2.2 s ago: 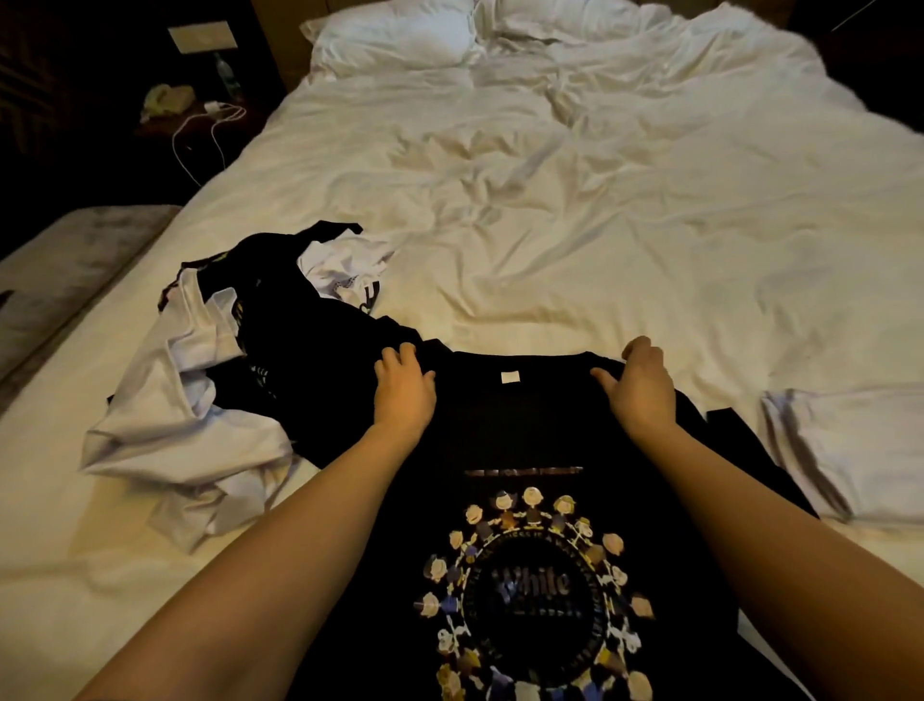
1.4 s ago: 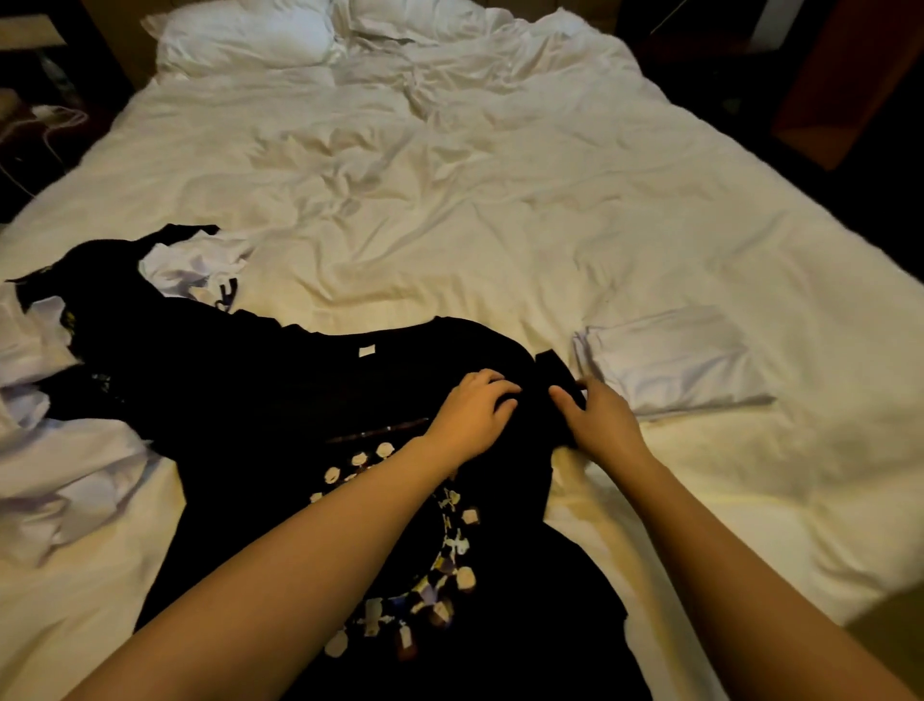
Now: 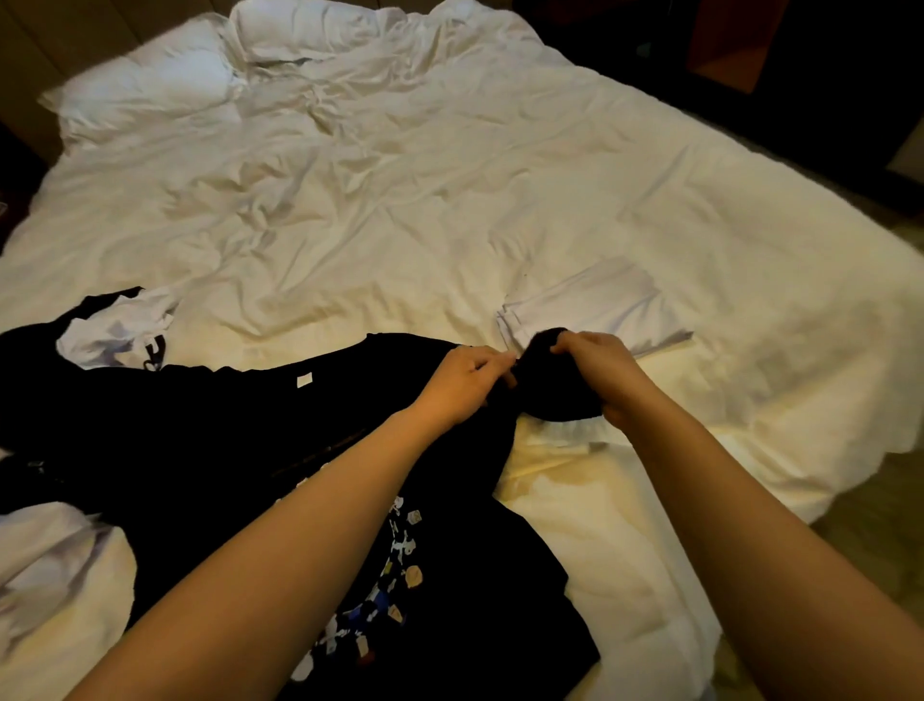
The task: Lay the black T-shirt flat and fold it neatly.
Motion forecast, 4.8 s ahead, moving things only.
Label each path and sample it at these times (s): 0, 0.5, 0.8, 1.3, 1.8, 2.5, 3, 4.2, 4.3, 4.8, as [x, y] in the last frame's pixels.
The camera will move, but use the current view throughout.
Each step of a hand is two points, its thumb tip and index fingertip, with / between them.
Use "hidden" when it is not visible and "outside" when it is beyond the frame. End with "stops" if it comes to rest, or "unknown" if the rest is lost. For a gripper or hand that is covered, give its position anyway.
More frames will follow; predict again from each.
black T-shirt with circular print: [368, 535] [402, 514] [403, 516] [395, 516] [385, 512] [413, 508] [420, 506] [354, 529] [353, 531] [351, 538]
left hand: [508, 355]/[512, 382] [537, 333]/[535, 342] [516, 351]/[516, 349] [505, 334]/[503, 340] [493, 352]/[487, 360] [572, 313]/[571, 298] [583, 273]/[583, 277] [388, 376]/[387, 376] [375, 380]/[373, 385] [358, 400]/[329, 383]
right hand: [556, 349]/[553, 357] [599, 348]/[589, 303] [605, 347]/[579, 344] [581, 373]/[599, 357] [594, 336]/[577, 326] [599, 333]/[587, 322] [590, 346]/[596, 364] [385, 414]/[384, 408] [382, 423]/[379, 416] [402, 373]/[410, 371]

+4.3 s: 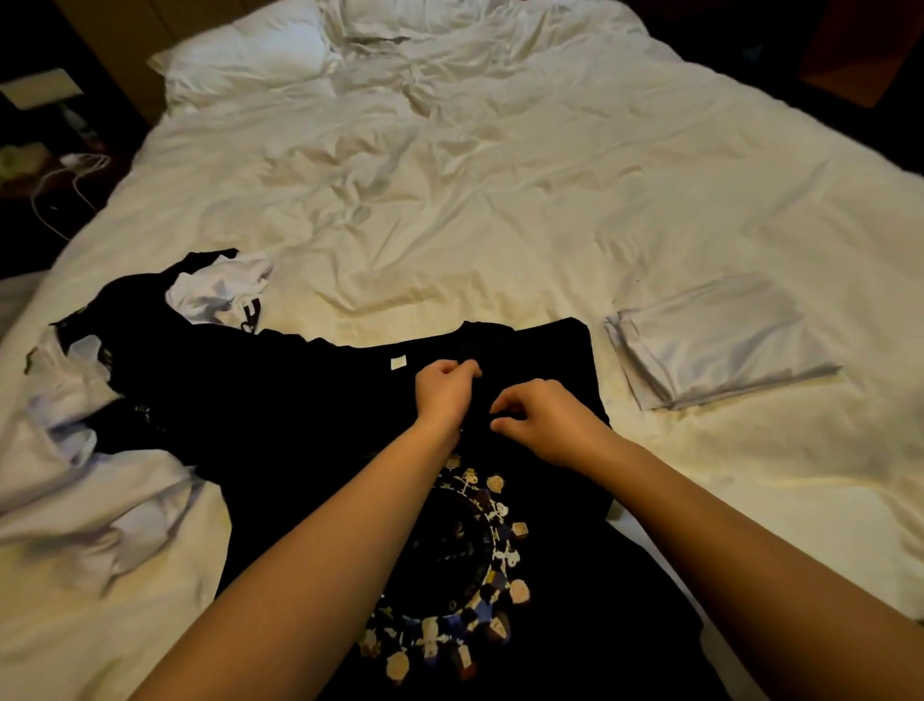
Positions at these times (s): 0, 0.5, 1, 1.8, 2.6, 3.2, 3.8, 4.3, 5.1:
black T-shirt with circular print: [448, 528] [441, 533] [459, 533] [428, 545] [413, 533] [405, 547] [408, 549] [399, 550] [404, 534]
left hand: [476, 372]/[475, 377] [455, 391]/[426, 369] [509, 403]/[482, 366] [285, 455]/[245, 429] [213, 446]/[239, 437] [262, 432]/[271, 439] [238, 460]/[247, 469] [158, 437]/[162, 458] [166, 497]/[175, 516]
right hand: [491, 420]/[485, 412] [513, 370]/[516, 368] [522, 403]/[535, 359] [342, 452]/[354, 403] [229, 481]/[256, 434] [280, 449]/[272, 447] [273, 455]/[275, 460] [251, 468]/[261, 478] [196, 523]/[222, 460]

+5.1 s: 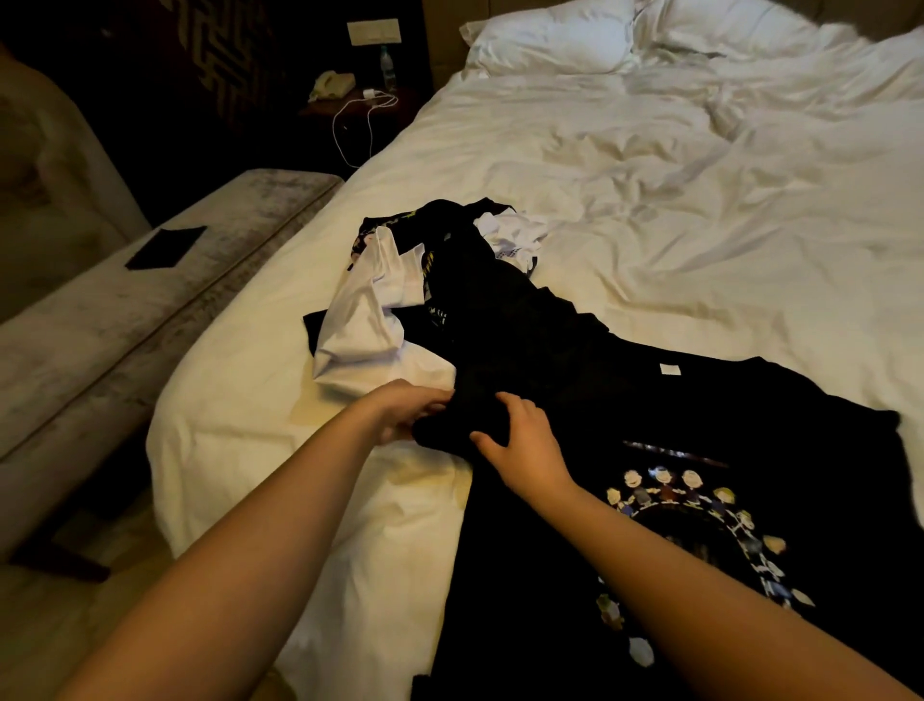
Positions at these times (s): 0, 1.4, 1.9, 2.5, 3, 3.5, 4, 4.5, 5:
black T-shirt with circular print: [664, 535] [643, 531] [644, 532] [655, 543] [701, 556] [662, 546] [661, 535] stops
left hand: [455, 394]/[450, 412] [404, 369]/[402, 357] [384, 352]/[375, 338] [425, 329]/[411, 306] [579, 321]/[587, 337] [524, 393]/[525, 400] [513, 411]/[510, 421] [506, 409]/[504, 417] [512, 398]/[498, 422]
right hand: [475, 426]/[503, 384] [428, 449]/[428, 433] [399, 473]/[397, 453] [445, 434]/[450, 445] [619, 454]/[627, 469] [593, 369]/[582, 397] [543, 371]/[552, 381] [532, 391]/[541, 393] [537, 361]/[553, 363]

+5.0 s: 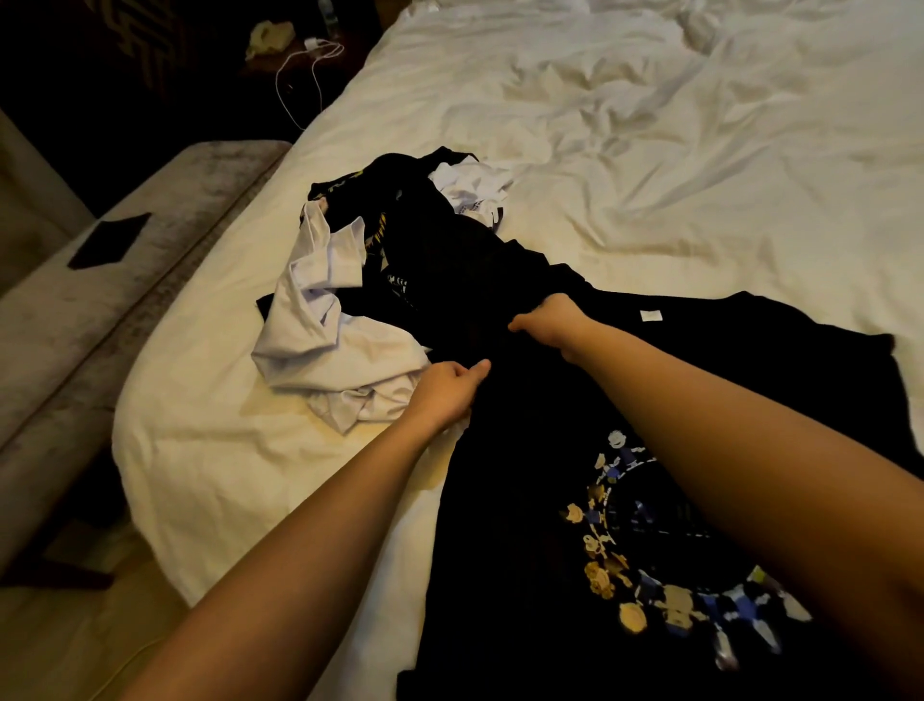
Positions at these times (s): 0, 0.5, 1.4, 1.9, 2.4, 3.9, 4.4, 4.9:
black T-shirt with circular print: [647, 494] [651, 489] [653, 510] [665, 554] [709, 621] [714, 554] [698, 529] [702, 533]
left hand: [485, 365]/[473, 392] [476, 387]/[465, 402] [539, 377]/[525, 328] [575, 471]/[562, 420] outside [596, 658]/[596, 638] [658, 611]/[611, 580] [556, 553]/[558, 547]
right hand: [509, 322]/[526, 323] [500, 308]/[526, 327] [549, 414]/[560, 359] [625, 486]/[644, 412] outside [869, 629]/[853, 625] [814, 571]/[821, 516] [862, 560]/[851, 549]

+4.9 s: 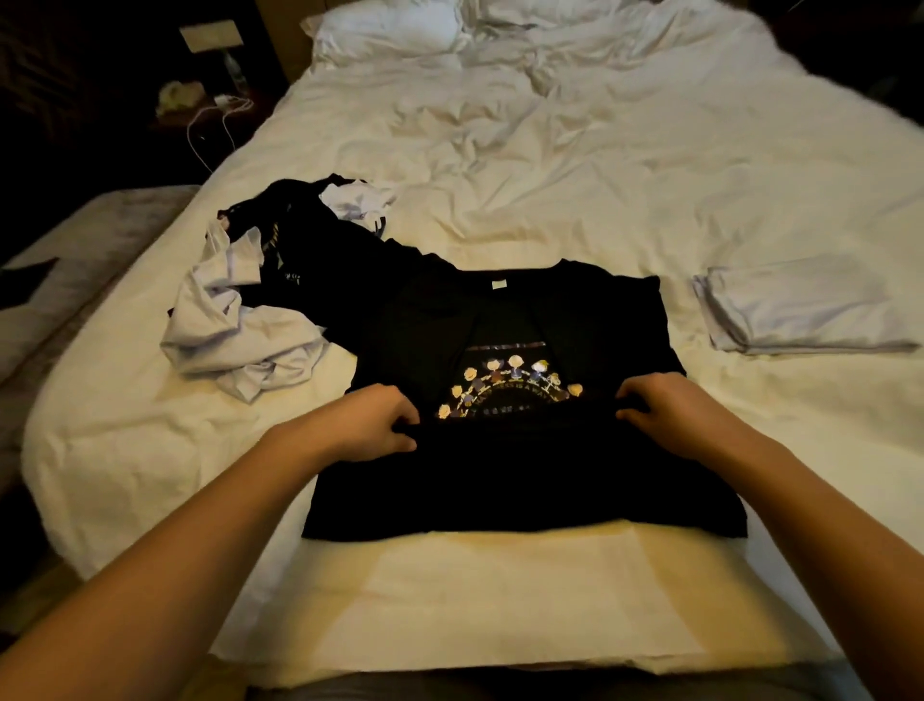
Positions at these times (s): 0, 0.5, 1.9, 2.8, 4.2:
black T-shirt with circular print: [517, 412] [515, 379] [522, 354] [551, 346] [570, 340]
left hand: [413, 444]/[416, 442] [411, 327]/[417, 322] [526, 313]/[538, 306] [622, 266]/[610, 272] [651, 254]/[625, 262]
right hand: [621, 411]/[617, 407] [633, 317]/[617, 316] [607, 313]/[641, 283] [662, 388]/[671, 408] [696, 375]/[700, 387]

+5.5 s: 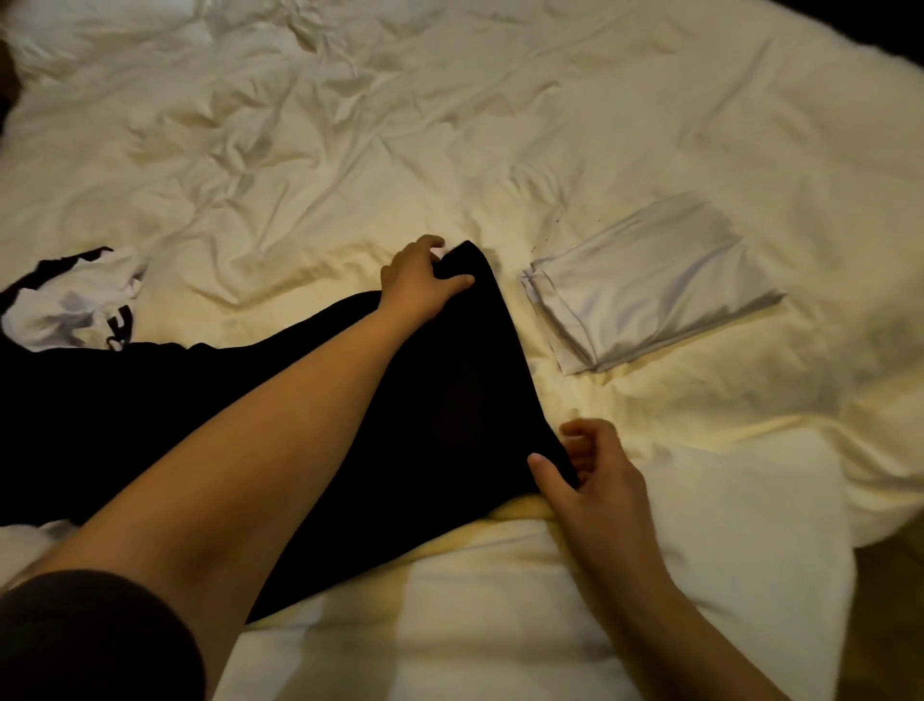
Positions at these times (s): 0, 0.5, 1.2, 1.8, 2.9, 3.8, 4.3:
black T-shirt with circular print: [375, 434] [333, 454] [326, 458] [272, 481] [282, 476] [304, 461] [313, 464]
left hand: [472, 276]/[440, 248] [370, 406]/[343, 376] [137, 609]/[103, 588] [127, 602]/[104, 630] [126, 606]/[133, 621] [209, 623]/[211, 592] [240, 627]/[223, 592]
right hand: [534, 455]/[553, 434] [396, 474]/[413, 410] [171, 523]/[174, 460] [136, 419]/[85, 371] [137, 394]/[148, 380] [323, 472]/[335, 442] [434, 552]/[427, 497]

